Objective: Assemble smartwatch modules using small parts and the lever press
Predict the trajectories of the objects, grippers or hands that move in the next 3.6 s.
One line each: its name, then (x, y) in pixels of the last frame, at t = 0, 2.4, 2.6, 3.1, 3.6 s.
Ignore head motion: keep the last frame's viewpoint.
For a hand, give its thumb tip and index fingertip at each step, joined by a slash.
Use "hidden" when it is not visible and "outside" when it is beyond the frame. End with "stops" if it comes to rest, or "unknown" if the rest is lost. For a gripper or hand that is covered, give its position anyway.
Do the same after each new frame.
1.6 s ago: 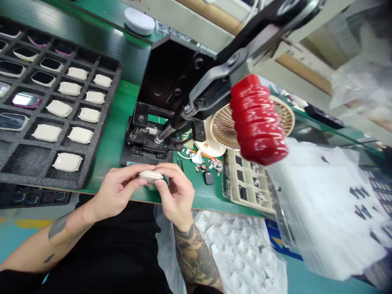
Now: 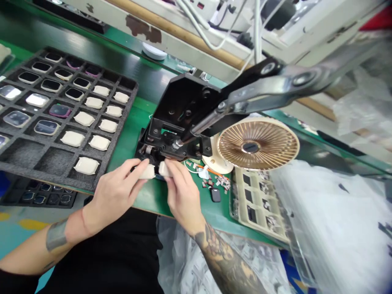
black tweezers: hidden (191, 189) (198, 206) (187, 201) (188, 199)
smartwatch module with white back: (146, 171) (163, 142) stops
smartwatch module with white back: (165, 169) (66, 160) stops
smartwatch module with yellow-taped battery: hidden (136, 185) (156, 180) stops
left hand: (144, 179)/(151, 163) (137, 191)/(142, 171) (156, 184)/(160, 170) stops
right hand: (169, 175)/(163, 157) (191, 192)/(186, 182) (198, 201)/(194, 191) (174, 194)/(174, 186) (175, 192)/(174, 187)

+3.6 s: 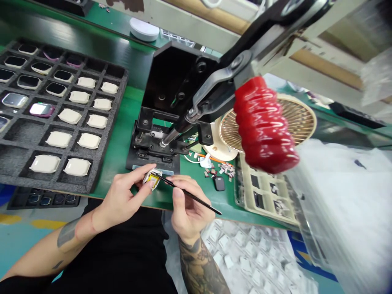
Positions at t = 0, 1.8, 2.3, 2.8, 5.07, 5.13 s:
black tweezers: (189, 194) (196, 188) stops
right hand: (175, 188)/(172, 183) (204, 195)/(193, 183) (279, 191)/(272, 182) (300, 188)/(295, 182) (268, 253)/(264, 241) (270, 253)/(266, 241)

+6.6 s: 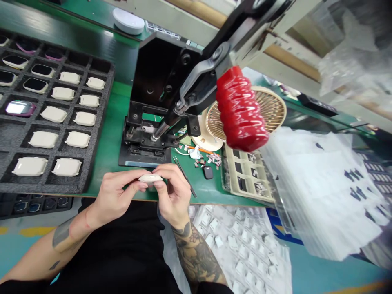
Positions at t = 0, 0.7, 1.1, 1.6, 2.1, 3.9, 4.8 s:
press lever with red handle: (241, 110) outside (231, 115) stops
black tweezers: (186, 178) (186, 178) (186, 178) (186, 178) (186, 178) (186, 178) (193, 192)
smartwatch module with white back: (148, 129) (148, 129) (147, 144) (173, 165) (163, 169) outside outside
smartwatch module with yellow-taped battery: (150, 180) (140, 173) (139, 186) (145, 145) (144, 139) hidden (149, 129)
white watch back cover: (150, 177) (140, 170) (138, 183) (146, 145) (147, 139) hidden hidden
left hand: (146, 181)/(153, 177) (148, 183)/(139, 170) (136, 191)/(138, 176) (140, 153)/(148, 145) (148, 150)/(151, 141) (33, 89)/(46, 88) (152, 172)/(153, 160)
right hand: (155, 179)/(151, 178) (164, 147)/(165, 127) (151, 154)/(144, 142) (175, 174)/(171, 157) (171, 173)/(168, 158) (176, 173)/(176, 156) (177, 187)/(172, 175)

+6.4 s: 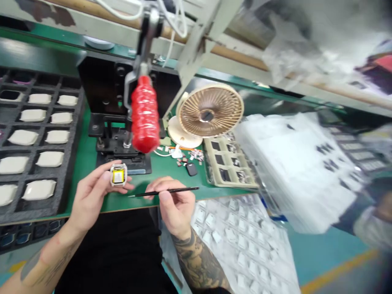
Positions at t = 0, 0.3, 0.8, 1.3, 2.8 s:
black tweezers: (165, 192) (169, 181) (202, 207) (243, 193) hidden
smartwatch module with yellow-taped battery: (118, 175) (123, 177) (117, 174) (133, 182) (134, 186)
left hand: (114, 172)/(122, 162) (117, 174)/(125, 164) (122, 174)/(120, 163) (138, 187)/(136, 177) (140, 187)/(142, 188)
right hand: (163, 189)/(156, 186) (161, 180)/(157, 175) (204, 211)/(194, 210) (229, 182)/(230, 175) (140, 182)/(138, 180)

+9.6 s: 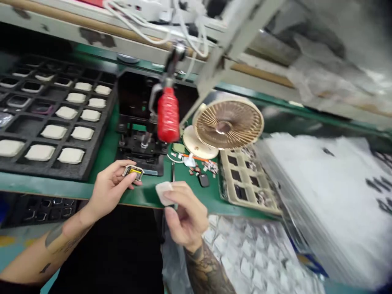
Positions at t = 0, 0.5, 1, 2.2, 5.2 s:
press lever with red handle: (168, 115) (168, 115) (168, 115) outside (208, 147)
white watch back cover: (164, 193) (134, 179) (131, 167) (131, 175) hidden
left hand: (139, 172)/(137, 164) (132, 174)/(135, 159) (128, 170)/(134, 158) (138, 184)/(131, 174) (81, 75)/(78, 70)
right hand: (168, 205)/(167, 192) (137, 186)/(134, 174) (138, 176)/(138, 162) (193, 122)/(172, 106) unknown

